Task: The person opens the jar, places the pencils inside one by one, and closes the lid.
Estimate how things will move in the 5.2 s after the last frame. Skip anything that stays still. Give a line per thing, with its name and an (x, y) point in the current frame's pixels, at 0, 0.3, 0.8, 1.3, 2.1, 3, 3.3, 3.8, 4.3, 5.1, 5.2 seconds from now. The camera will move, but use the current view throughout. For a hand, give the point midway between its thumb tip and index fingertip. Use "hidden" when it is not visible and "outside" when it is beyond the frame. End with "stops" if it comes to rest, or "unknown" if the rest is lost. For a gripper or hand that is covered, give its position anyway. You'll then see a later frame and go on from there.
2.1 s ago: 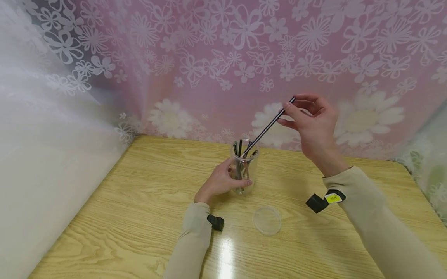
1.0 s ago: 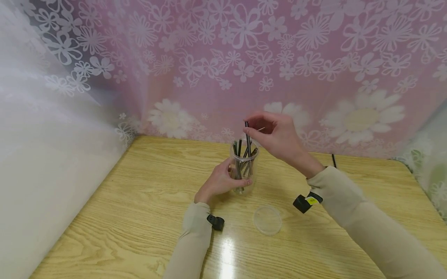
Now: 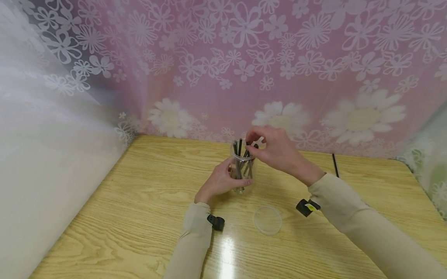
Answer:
dark striped pencil: (337, 170) (337, 170) (337, 170) (337, 170) (337, 170) (337, 170) (337, 170) (337, 170) (339, 179) (336, 182) (335, 181)
right hand: (251, 145) (251, 146) (252, 148) (251, 158) (280, 154) (329, 147) (338, 148) (340, 155) (338, 157) stops

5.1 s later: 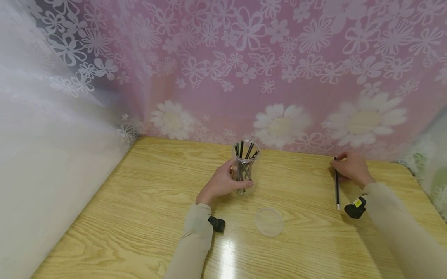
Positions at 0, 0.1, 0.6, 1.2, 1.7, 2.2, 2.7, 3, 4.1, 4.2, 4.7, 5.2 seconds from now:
dark striped pencil: (337, 183) (336, 183) (332, 178) (325, 168) hidden hidden (302, 131) (288, 131) (256, 136) (254, 140) (248, 154) (249, 159)
right hand: (337, 161) (338, 159) (339, 151) (337, 141) (339, 130) (340, 120) (334, 109) (317, 109) (268, 113) (263, 116) (252, 132) (253, 139)

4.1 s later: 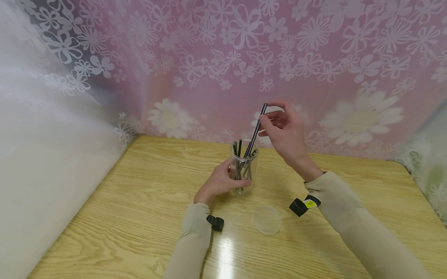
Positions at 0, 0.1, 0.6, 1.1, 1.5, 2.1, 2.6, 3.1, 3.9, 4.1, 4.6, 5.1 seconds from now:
dark striped pencil: (255, 134) (252, 137) (247, 152) (247, 158) (247, 161) (247, 165) (247, 168) (247, 168) hidden hidden hidden hidden
right hand: (267, 112) (262, 115) (250, 131) (251, 138) (251, 143) (251, 149) (250, 151) (249, 152) (262, 156) (275, 159) (287, 184) (276, 212)

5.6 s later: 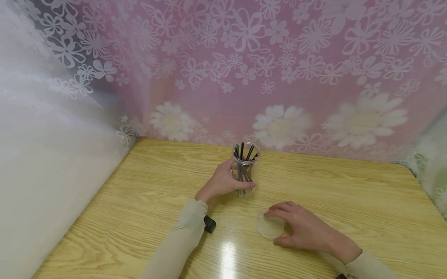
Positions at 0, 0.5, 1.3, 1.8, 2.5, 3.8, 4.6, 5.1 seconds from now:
round clear plastic lid: (270, 224) (273, 224) (292, 186) (284, 167) (265, 152) (246, 151) stops
right hand: (273, 228) (278, 228) (299, 192) (292, 175) (273, 160) (255, 158) stops

